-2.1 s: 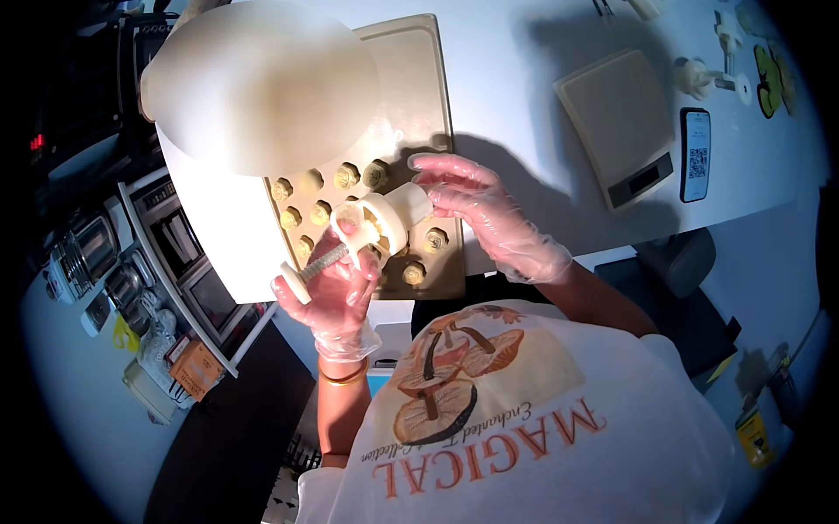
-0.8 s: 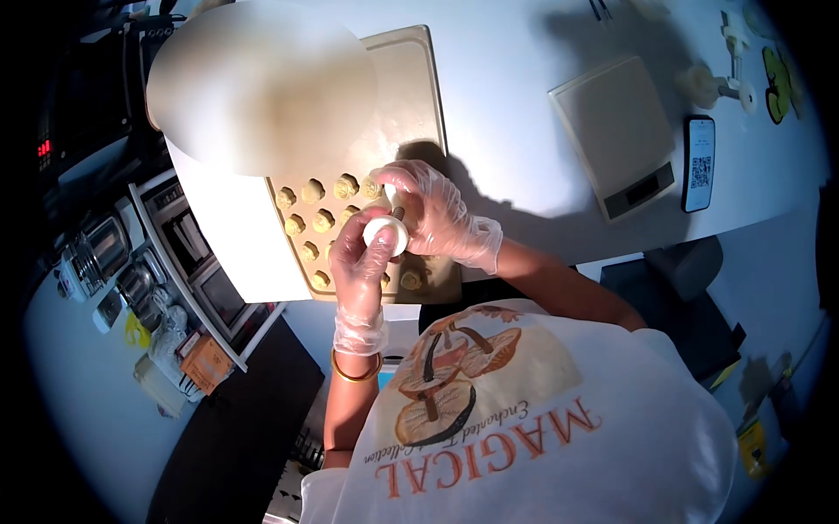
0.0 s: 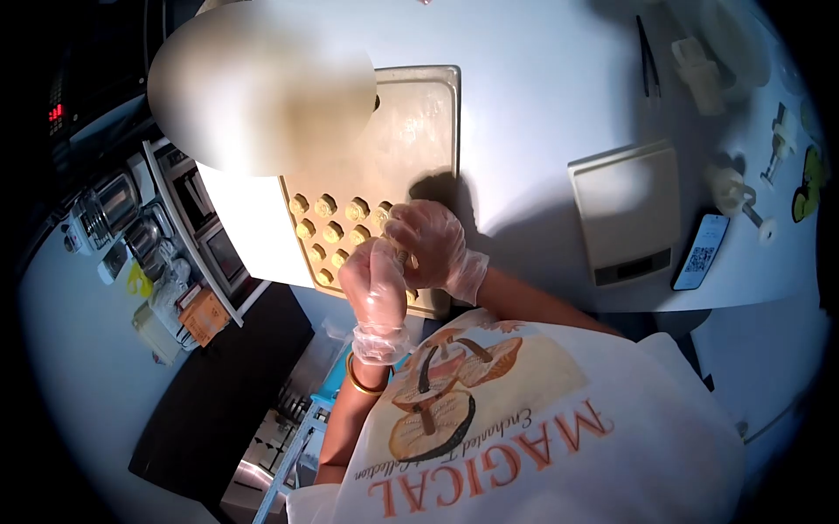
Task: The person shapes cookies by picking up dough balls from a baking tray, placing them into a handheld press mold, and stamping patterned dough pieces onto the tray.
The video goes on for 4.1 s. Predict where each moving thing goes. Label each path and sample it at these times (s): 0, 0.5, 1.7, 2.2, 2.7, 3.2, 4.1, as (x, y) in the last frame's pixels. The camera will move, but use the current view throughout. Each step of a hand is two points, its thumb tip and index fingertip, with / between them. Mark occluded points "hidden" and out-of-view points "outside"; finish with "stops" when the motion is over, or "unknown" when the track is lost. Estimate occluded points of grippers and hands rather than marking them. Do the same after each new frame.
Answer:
cream plunger press mold: (404, 255) (396, 235) (411, 267) (411, 268) (406, 272) (405, 266) (408, 265)
left hand: (379, 243)/(396, 263) (389, 237)/(405, 249) (378, 288)/(386, 252) (388, 289)/(392, 245) (388, 283)/(394, 235) (393, 284)/(395, 247) (397, 270)/(411, 255)
right hand: (392, 254)/(388, 227) (389, 250)/(390, 224) (681, 286)/(690, 265) (682, 292)/(712, 288) (682, 268)/(720, 260) (687, 255)/(730, 249) (682, 275)/(713, 270)

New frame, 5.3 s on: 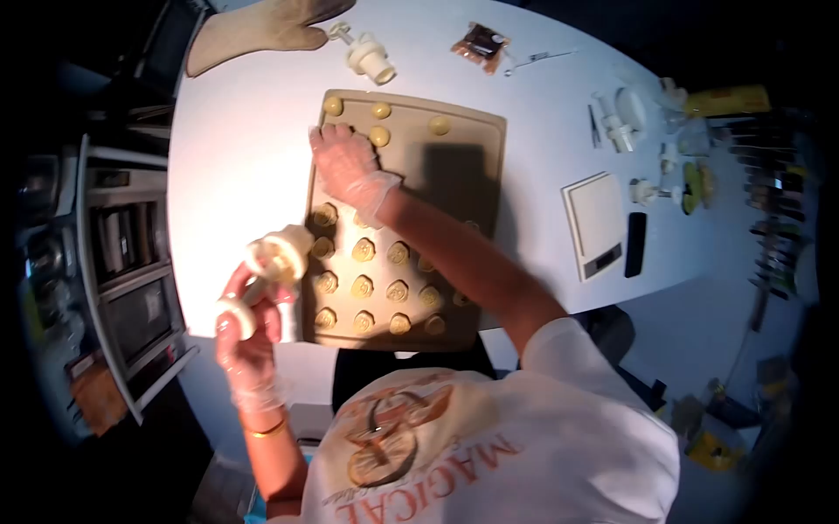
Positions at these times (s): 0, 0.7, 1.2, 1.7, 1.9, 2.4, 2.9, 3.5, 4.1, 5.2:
cream plunger press mold: (269, 266) (268, 224) (296, 183) (328, 168) (329, 170) (324, 156) (334, 156) (334, 158) (337, 169) (312, 160)
yellow dough ball: hidden (327, 204) hidden hidden hidden hidden hidden hidden hidden (337, 178)
left hand: (221, 312)/(254, 259) (180, 238)/(246, 212) (218, 181)/(284, 172) (318, 157)/(334, 171) (325, 163)/(324, 169) (335, 144)/(322, 159) (336, 136)/(339, 161) (336, 137)/(336, 162) (325, 152)/(323, 161) (250, 145)/(299, 147)
right hand: (331, 162)/(320, 138) (337, 206)/(330, 190) (356, 183)/(347, 165) (371, 179)/(367, 145) (330, 197)/(340, 141) (319, 175)/(325, 155) (320, 167)/(333, 152) (324, 167)/(331, 151) (398, 189)/(410, 142) (390, 158)/(409, 136)

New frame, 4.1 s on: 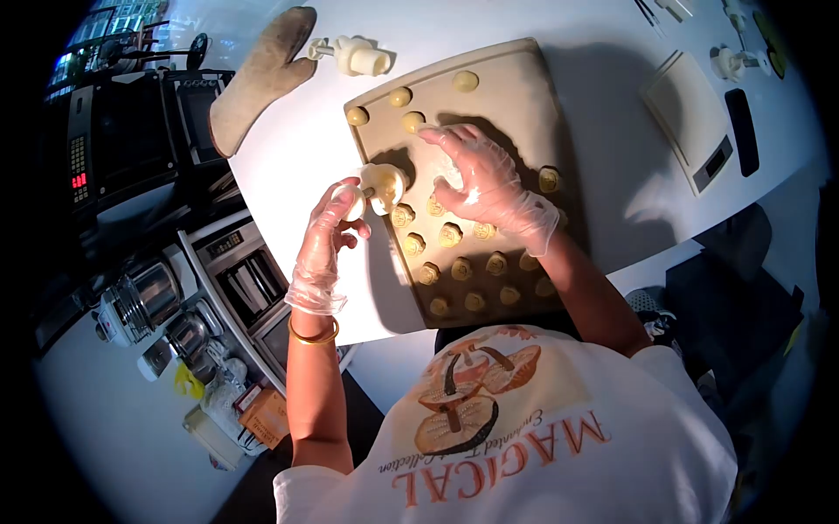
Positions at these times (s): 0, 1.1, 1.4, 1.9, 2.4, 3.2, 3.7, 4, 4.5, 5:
cream plunger press mold: (371, 191) (332, 209) (324, 240) (327, 245) (356, 270) (406, 185) (393, 185) (393, 183) (401, 166) hidden
yellow dough ball: (413, 122) (413, 122) (409, 126) (399, 192) hidden hidden hidden hidden hidden hidden
left hand: (344, 191)/(360, 185) (266, 241)/(323, 196) (270, 275)/(321, 225) (256, 281)/(312, 229) (288, 295)/(353, 250) (390, 180)/(407, 189) (398, 183)/(392, 185) (374, 156)/(384, 172) (393, 145)/(399, 170) (394, 143)/(404, 168)
right hand: (440, 180)/(426, 130) (424, 146)/(431, 115) (410, 135)/(412, 118) (403, 212)/(387, 189) (433, 205)/(420, 185) (433, 195)/(417, 156) (399, 187)/(394, 164) (406, 181)/(398, 154) (395, 181)/(400, 157) (394, 182)/(396, 161)

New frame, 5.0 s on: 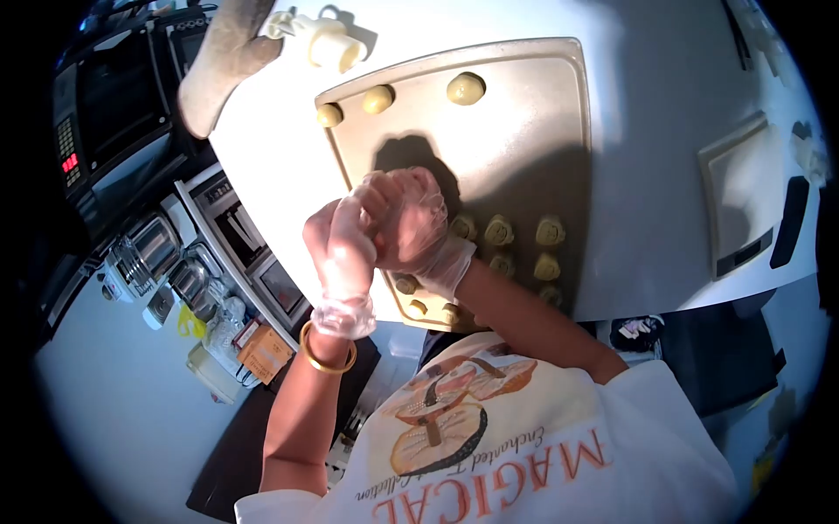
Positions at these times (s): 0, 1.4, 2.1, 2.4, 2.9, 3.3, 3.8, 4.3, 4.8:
cream plunger press mold: hidden (373, 237) (310, 289) (340, 285) (377, 268) (410, 241) (407, 245) (418, 220) hidden
yellow dough ball: (465, 89) (465, 89) (458, 105) (448, 215) hidden hidden hidden hidden hidden
left hand: (351, 200)/(363, 230) (342, 238)/(380, 222) (229, 335)/(299, 261) (238, 326)/(323, 255) (263, 291)/(360, 256) (355, 247)/(409, 223) (400, 258)/(413, 231) (406, 206)/(419, 216) (410, 192)/(420, 224)
right hand: (359, 227)/(361, 204) (513, 238)/(514, 197) (468, 123)/(455, 92) (457, 232)/(446, 194) (469, 226)/(452, 200) (480, 193)/(476, 167) (408, 237)/(409, 212) (416, 222)/(418, 193) (409, 215)/(426, 192)

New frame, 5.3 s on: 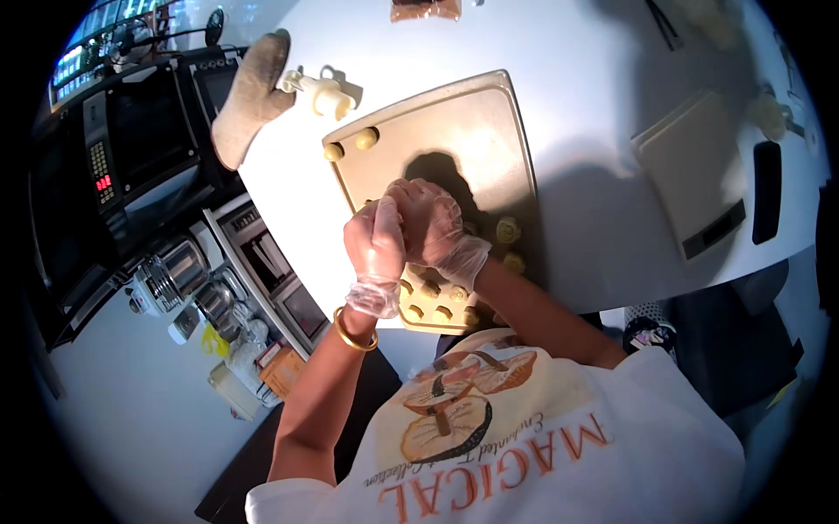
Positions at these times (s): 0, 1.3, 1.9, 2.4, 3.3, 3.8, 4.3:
cream plunger press mold: hidden (401, 232) (350, 264) (309, 258) (420, 244) (433, 238) (434, 219)
yellow dough ball: (366, 138) (366, 138) (367, 159) (368, 185) hidden hidden hidden
left hand: (384, 200)/(397, 221) (376, 235)/(403, 218) (302, 300)/(343, 241) (244, 306)/(302, 247) (356, 269)/(418, 223) (419, 241)/(434, 227) (439, 214)/(440, 228)
right hand: (382, 225)/(390, 204) (481, 180)/(480, 167) (366, 148)/(350, 141) (374, 187)/(369, 172) (475, 195)/(460, 173) (444, 252)/(430, 205) (436, 226)/(436, 201)

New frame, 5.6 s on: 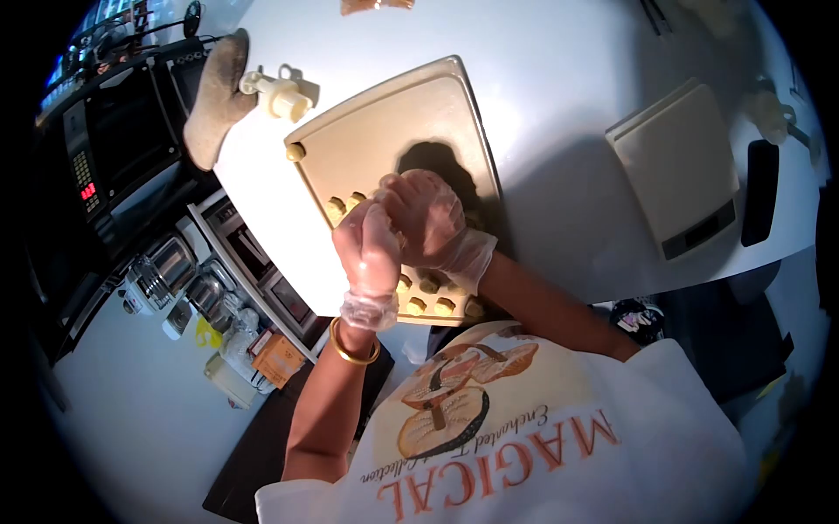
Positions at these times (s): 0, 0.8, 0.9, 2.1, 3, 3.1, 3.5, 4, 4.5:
cream plunger press mold: hidden (394, 235) (395, 236) (272, 304) (257, 293) (276, 302) (408, 311) (414, 293) (429, 245)
yellow dough ball: (295, 152) (295, 152) (295, 152) (295, 152) (315, 247) (333, 248) hidden hidden hidden
left hand: (375, 208)/(388, 221) (360, 252)/(397, 215) (361, 249)/(400, 215) (247, 341)/(269, 287) (219, 324)/(244, 283) (229, 328)/(263, 291) (328, 332)/(382, 295) (339, 321)/(400, 271) (396, 246)/(435, 238)
right hand: (383, 232)/(387, 208) (471, 234)/(462, 173) (473, 234)/(463, 174) (296, 170)/(283, 148) (309, 263)/(299, 241) (332, 266)/(319, 245) (469, 281)/(462, 267) (482, 237)/(468, 217) (511, 215)/(484, 178)

